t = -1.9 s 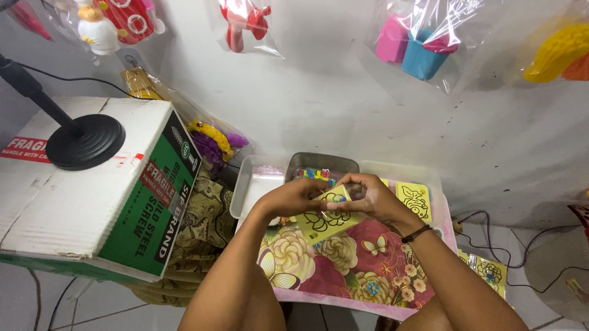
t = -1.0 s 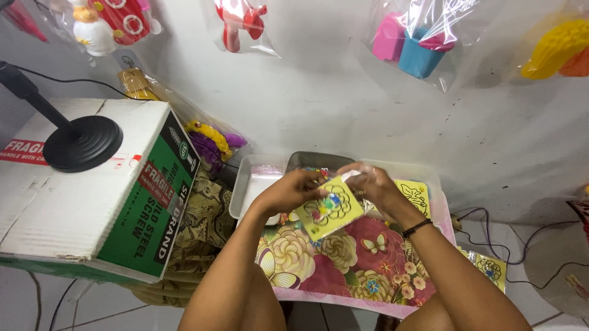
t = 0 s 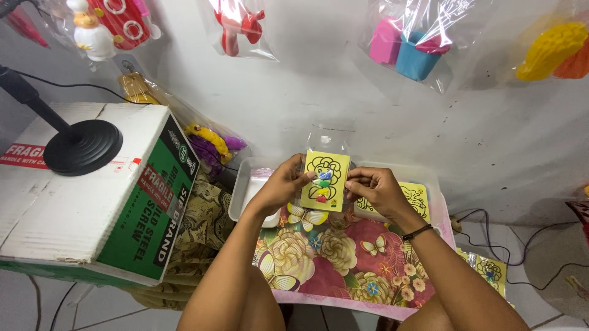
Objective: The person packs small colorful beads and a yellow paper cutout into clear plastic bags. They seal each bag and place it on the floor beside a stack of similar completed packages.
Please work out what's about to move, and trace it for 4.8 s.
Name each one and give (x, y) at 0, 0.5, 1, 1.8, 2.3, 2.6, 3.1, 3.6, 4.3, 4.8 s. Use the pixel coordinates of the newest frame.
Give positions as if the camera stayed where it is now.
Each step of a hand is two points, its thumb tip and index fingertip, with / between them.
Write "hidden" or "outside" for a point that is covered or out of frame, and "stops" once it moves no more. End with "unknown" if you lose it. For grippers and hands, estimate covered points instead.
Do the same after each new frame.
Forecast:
clear bag with yellow flower-figure card and beads: (325, 180) (324, 179) (325, 181) (335, 195) (333, 194) (331, 195) (331, 187) (336, 187) (337, 184) (340, 201)
left hand: (311, 173)/(314, 167) (311, 172)/(313, 166) (312, 174)/(314, 167) (322, 189)/(325, 181) (317, 180)/(319, 178) (318, 176)/(317, 173) (313, 163)/(315, 166) (319, 177)/(320, 160) (317, 168)/(319, 167) (313, 177)/(312, 179)
right hand: (350, 184)/(344, 179) (343, 193)/(341, 174) (343, 194)/(345, 170) (356, 171)/(349, 176) (354, 179)/(350, 175) (355, 175)/(352, 173) (352, 180)/(349, 163) (357, 176)/(354, 164) (359, 173)/(356, 163) (361, 180)/(356, 183)

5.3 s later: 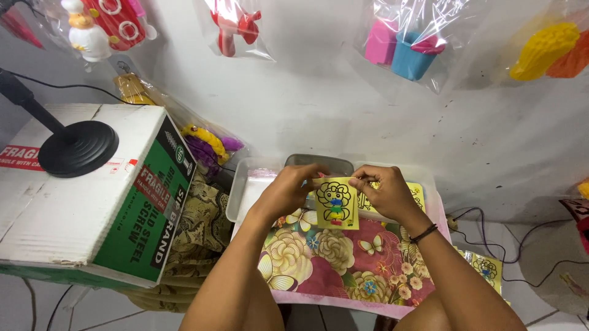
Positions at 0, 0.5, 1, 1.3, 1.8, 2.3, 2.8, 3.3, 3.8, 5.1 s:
clear bag with yellow flower-figure card and beads: (337, 202) (339, 198) (342, 175) (332, 195) (336, 218) (337, 219) (327, 211) (323, 207) (339, 215) (337, 204)
left hand: (318, 187)/(327, 174) (308, 171)/(307, 165) (330, 175)/(333, 181) (315, 180)/(321, 177) (323, 201)/(330, 198) (330, 202)/(329, 200) (317, 191)/(316, 188) (311, 189)/(310, 186) (323, 199)/(321, 196) (323, 189)/(330, 179)
right hand: (355, 179)/(351, 186) (360, 177)/(357, 183) (334, 189)/(336, 185) (338, 190)/(333, 186) (340, 198)/(341, 197) (337, 200)/(342, 202) (356, 188)/(358, 189) (354, 186)/(355, 180) (343, 194)/(346, 195) (346, 187)/(346, 158)

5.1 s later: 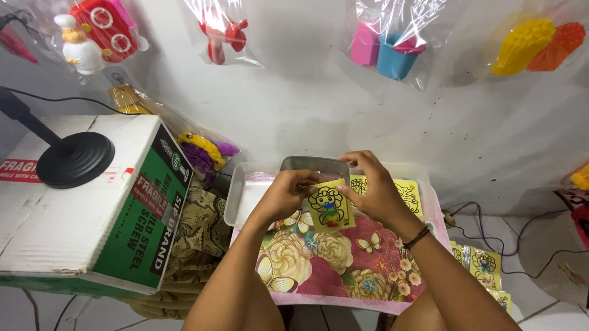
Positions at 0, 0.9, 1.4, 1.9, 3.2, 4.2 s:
clear bag with yellow flower-figure card and beads: (330, 206) (343, 186) (447, 193) outside (462, 307) hidden
left hand: (315, 191)/(322, 182) (312, 183)/(310, 171) (288, 214)/(292, 205) (281, 221)/(292, 212) (260, 230)/(276, 218) (289, 220)/(287, 213)
right hand: (338, 189)/(337, 160) (357, 178)/(353, 171) (471, 189)/(465, 180) outside (466, 315)/(466, 299) (469, 233)/(463, 224)

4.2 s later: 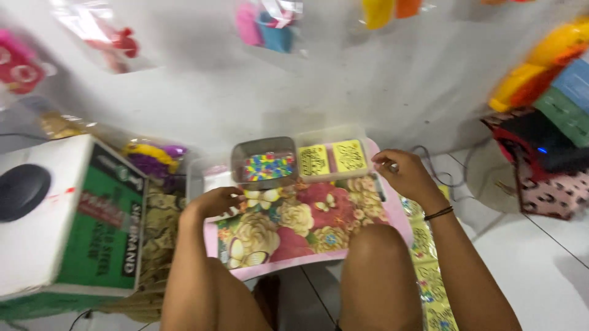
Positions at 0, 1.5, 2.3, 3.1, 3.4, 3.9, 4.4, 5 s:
small clear plastic bag: hidden (227, 191) (255, 167) (256, 168) (250, 164) (255, 175) (256, 174) (252, 164)
left hand: (239, 199)/(240, 194) (226, 188)/(219, 189) (245, 174)/(247, 175) (245, 174)/(247, 176) (241, 174)/(240, 176) (244, 178)/(241, 182) (244, 170)/(247, 180) (238, 167)/(241, 170)
right hand: (379, 169)/(374, 163) (289, 186)/(299, 186) (260, 157)/(266, 152) (258, 153)/(259, 151) (261, 148)/(259, 150) (262, 161)/(260, 170) (255, 167)/(249, 177) (259, 168)/(258, 178)

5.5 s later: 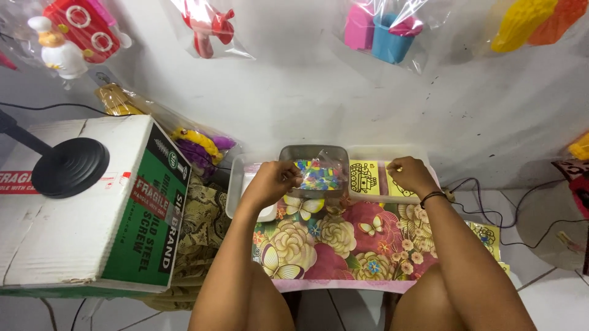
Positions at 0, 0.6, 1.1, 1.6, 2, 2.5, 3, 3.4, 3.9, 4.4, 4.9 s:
small clear plastic bag: (318, 172) (318, 172) (318, 173) (318, 174) (318, 173) (320, 174) (318, 174) (319, 175) (321, 179) (329, 189) (331, 197)
yellow card with fish drawing: (401, 182) (401, 182) (401, 182) (402, 176) (395, 154) (363, 158) (363, 165) (370, 176) (360, 192) (354, 198) (343, 201)
left hand: (298, 183)/(298, 180) (297, 185)/(297, 181) (297, 185)/(297, 182) (296, 186)/(297, 183) (296, 185)/(297, 182) (296, 185)/(299, 181) (297, 185)/(298, 181) (299, 186)/(300, 182) (304, 189)/(305, 185) (313, 194)/(314, 193) (317, 193)/(317, 197)
right hand: (389, 173)/(388, 171) (390, 187)/(395, 172) (395, 181)/(396, 165) (388, 178)/(394, 169) (404, 159)/(401, 151) (385, 157)/(370, 158) (383, 166)/(370, 142) (380, 164)/(373, 146) (366, 177)/(355, 164) (358, 184)/(347, 167) (347, 188)/(341, 170)

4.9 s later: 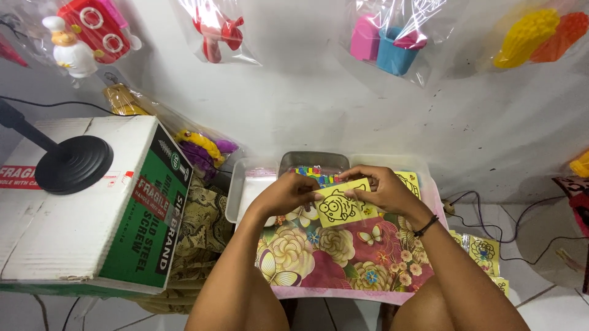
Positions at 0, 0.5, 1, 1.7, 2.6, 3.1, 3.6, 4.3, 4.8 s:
small clear plastic bag: (331, 202) (333, 203) (339, 196) (331, 206) (311, 189) (308, 182) (306, 178) (302, 191) (308, 214)
yellow card with fish drawing: (345, 203) (340, 201) (339, 194) (325, 206) (304, 191) (302, 183) (299, 180) (294, 192) (301, 216)
left hand: (318, 198)/(318, 202) (319, 198)/(322, 194) (312, 193)/(312, 188) (315, 200)/(313, 192) (297, 186)/(295, 179) (295, 179)/(292, 172) (290, 175)/(287, 169) (286, 187)/(285, 179) (292, 208)/(289, 198)
right hand: (347, 194)/(342, 176) (345, 202)/(363, 202) (359, 191)/(368, 195) (351, 207)/(348, 201) (346, 222)/(346, 216) (344, 225)/(342, 220) (338, 214)/(337, 212) (346, 192)/(343, 188) (377, 176)/(374, 176)

